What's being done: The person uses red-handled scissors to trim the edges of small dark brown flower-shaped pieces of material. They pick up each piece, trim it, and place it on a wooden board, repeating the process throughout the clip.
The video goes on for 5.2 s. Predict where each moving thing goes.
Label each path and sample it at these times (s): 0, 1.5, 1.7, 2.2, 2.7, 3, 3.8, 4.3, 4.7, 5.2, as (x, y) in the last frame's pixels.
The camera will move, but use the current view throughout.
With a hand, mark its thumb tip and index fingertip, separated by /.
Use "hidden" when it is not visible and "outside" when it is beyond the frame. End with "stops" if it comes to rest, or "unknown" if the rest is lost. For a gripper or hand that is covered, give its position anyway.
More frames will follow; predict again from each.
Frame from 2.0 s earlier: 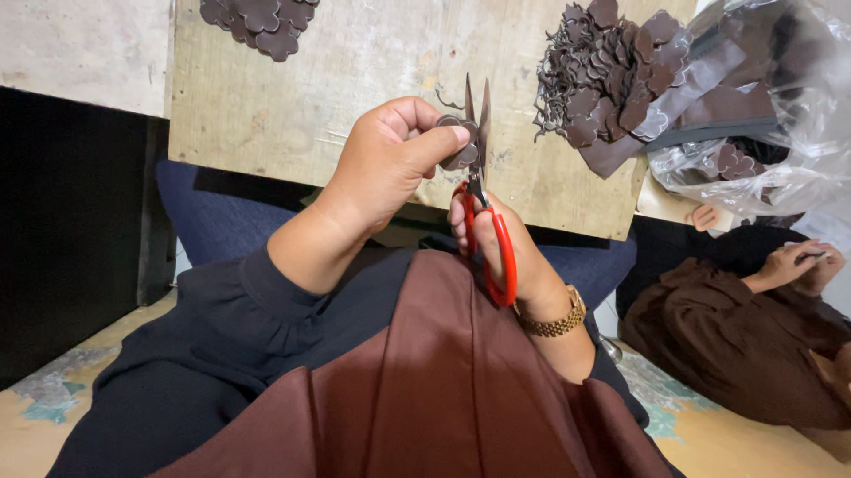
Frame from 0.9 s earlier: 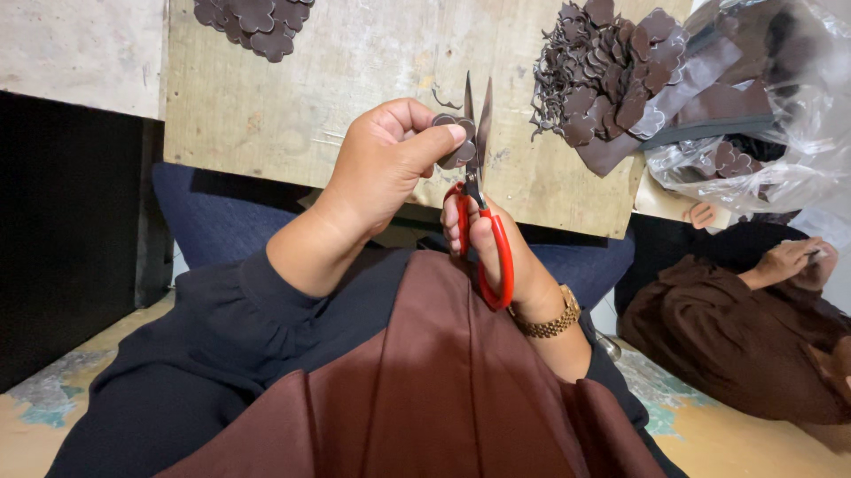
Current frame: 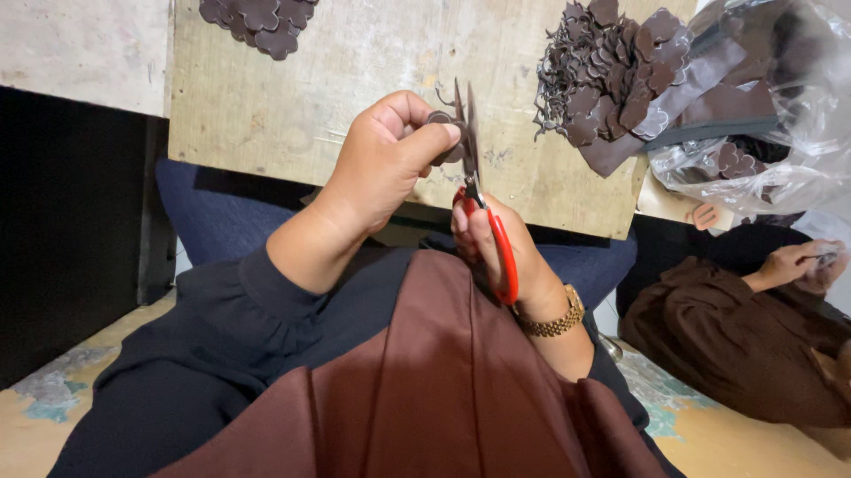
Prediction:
dark brown flower-shaped piece: (445, 137) (442, 127) (439, 129) (439, 124) (453, 112) (457, 112) (459, 118) (457, 114) (459, 121) (456, 122)
left hand: (451, 127)/(439, 133) (458, 134)/(447, 123) (455, 136)/(445, 122) (453, 133)/(445, 115) (465, 127)/(471, 131) (463, 131)/(466, 137) (464, 135)/(470, 140) (458, 130)/(465, 139) (463, 140)/(459, 153) (459, 140)/(455, 153)

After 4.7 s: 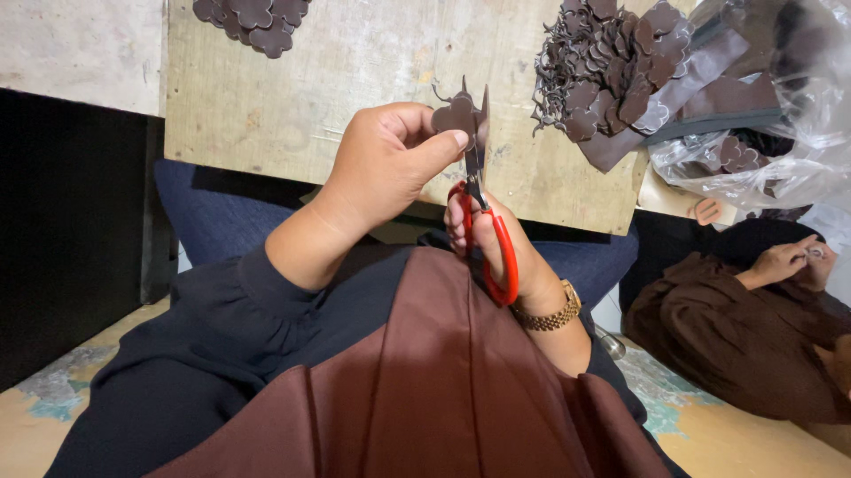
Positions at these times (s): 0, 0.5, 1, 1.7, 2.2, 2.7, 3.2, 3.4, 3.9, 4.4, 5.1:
dark brown flower-shaped piece: (455, 119) (452, 120) (453, 130) (454, 128) (453, 131) (454, 131) (459, 138) stops
right hand: (483, 214)/(453, 217) (485, 216)/(461, 226) (481, 223)/(447, 220) (483, 218)/(456, 225) (475, 221)/(441, 219) (482, 218)/(452, 221) (488, 222)/(449, 224) (491, 230)/(441, 221) (498, 245)/(438, 212) (488, 239)/(441, 212) (492, 210)/(451, 210)

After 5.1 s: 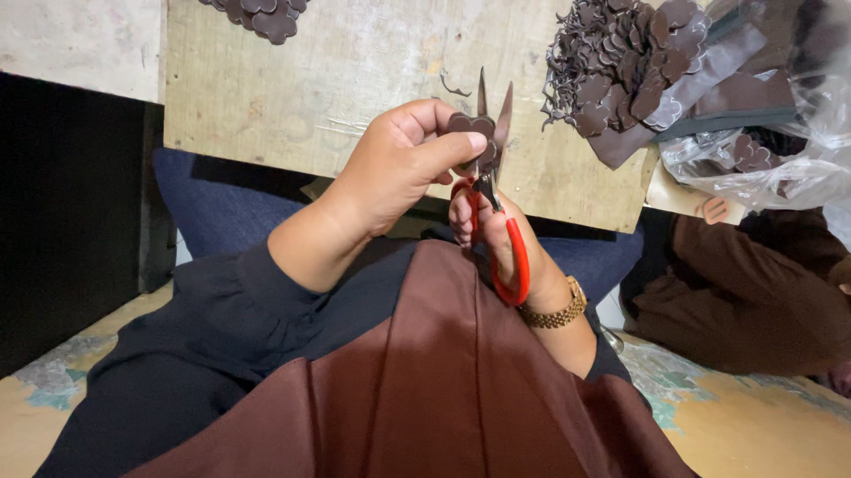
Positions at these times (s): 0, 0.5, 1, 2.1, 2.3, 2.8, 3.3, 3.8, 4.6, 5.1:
dark brown flower-shaped piece: (472, 139) (466, 136) (476, 136) (479, 129) (477, 125) (468, 120) (463, 115) (464, 124) (461, 119) (457, 110)
left hand: (473, 141)/(471, 142) (471, 138)/(472, 140) (477, 135)/(473, 146) (480, 128)/(483, 129) (474, 127)/(480, 122) (465, 114)/(466, 120) (461, 109)/(460, 111) (475, 130)/(463, 123) (472, 129)/(459, 119) (465, 116)/(460, 106)
right hand: (502, 210)/(457, 208) (502, 226)/(465, 228) (500, 214)/(468, 221) (500, 202)/(476, 213) (497, 199)/(475, 214) (492, 201)/(473, 216) (483, 204)/(473, 221) (491, 207)/(466, 214) (493, 204)/(474, 216) (485, 207)/(470, 220)

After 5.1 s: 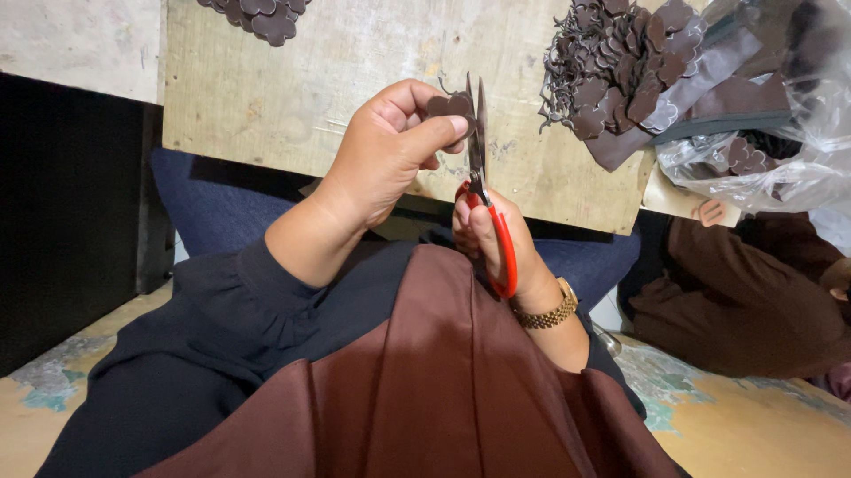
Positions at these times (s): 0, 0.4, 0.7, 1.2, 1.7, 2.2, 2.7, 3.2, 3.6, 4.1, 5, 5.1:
left hand: (459, 122)/(454, 112) (460, 130)/(456, 117) (460, 127)/(455, 117) (461, 131)/(457, 121) (462, 129)/(457, 119) (458, 126)/(453, 106) (460, 135)/(449, 102) (462, 135)/(448, 99) (462, 136)/(445, 96) (457, 132)/(439, 90) (455, 139)/(439, 96) (454, 139)/(439, 100)
right hand: (478, 211)/(464, 223) (483, 215)/(456, 228) (483, 208)/(456, 225) (482, 218)/(449, 220) (485, 207)/(458, 224) (482, 211)/(461, 224) (484, 219)/(451, 217) (484, 218)/(447, 211) (487, 217)/(455, 222) (484, 216)/(461, 228) stops

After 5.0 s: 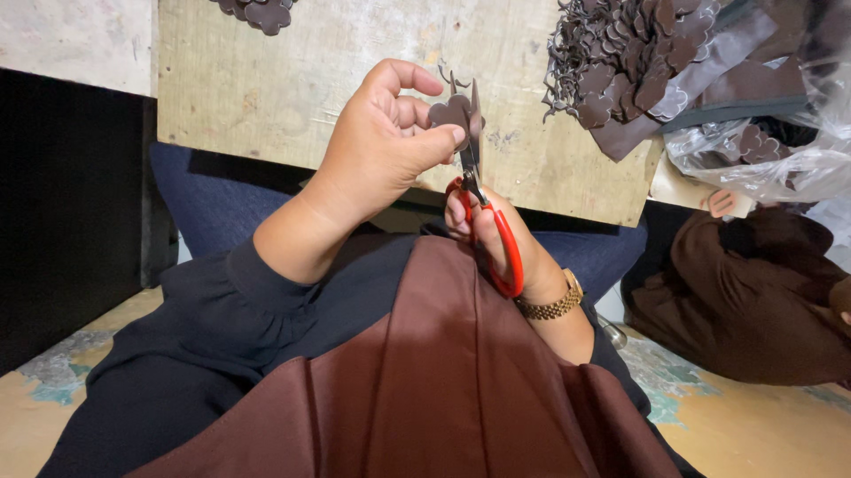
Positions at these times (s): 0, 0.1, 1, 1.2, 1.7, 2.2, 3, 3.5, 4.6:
dark brown flower-shaped piece: (451, 121) (451, 121) (466, 140) (465, 137) (471, 140) (473, 137) (458, 135) (451, 133) (448, 132)
left hand: (454, 132)/(438, 88) (453, 132)/(437, 91) (472, 149)/(461, 149) (464, 132)/(463, 128) (469, 135)/(466, 133) (469, 134)/(468, 132) (457, 131)/(454, 127) (451, 126)/(448, 122) (453, 128)/(448, 125)
right hand: (481, 212)/(458, 224) (481, 214)/(457, 223) (498, 223)/(448, 218) (499, 221)/(446, 218) (497, 208)/(446, 183) (493, 202)/(464, 209) (486, 205)/(463, 215) stops

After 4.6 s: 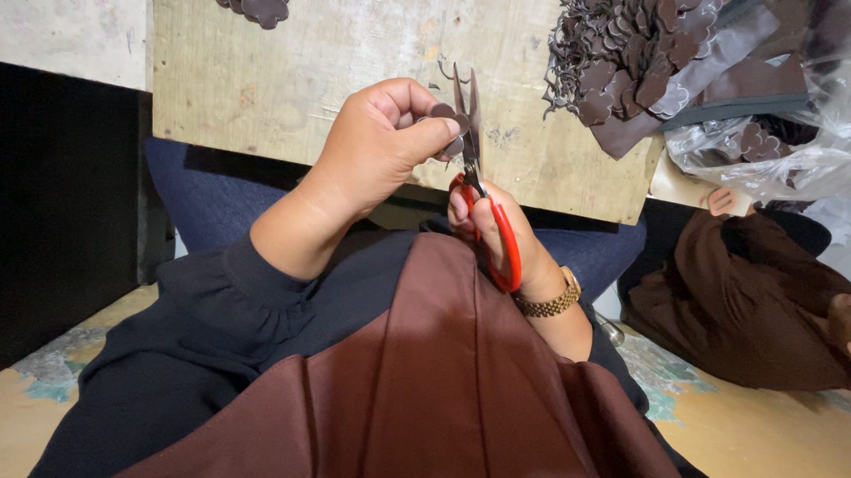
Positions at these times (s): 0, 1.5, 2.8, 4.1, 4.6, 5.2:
red-handled scissors: (475, 182) (472, 181) (510, 152) (612, 154) (651, 152) (651, 147)
dark brown flower-shaped piece: (447, 130) (439, 118) (428, 91) hidden hidden hidden
left hand: (452, 127)/(447, 123) (451, 126)/(443, 105) (412, 78)/(433, 72) (475, 158)/(426, 31) (573, 140)/(576, 33) outside
right hand: (481, 203)/(460, 216) (477, 205)/(456, 216) (517, 167)/(486, 180) (591, 160)/(570, 159) (644, 152)/(615, 151) (642, 137)/(616, 142)

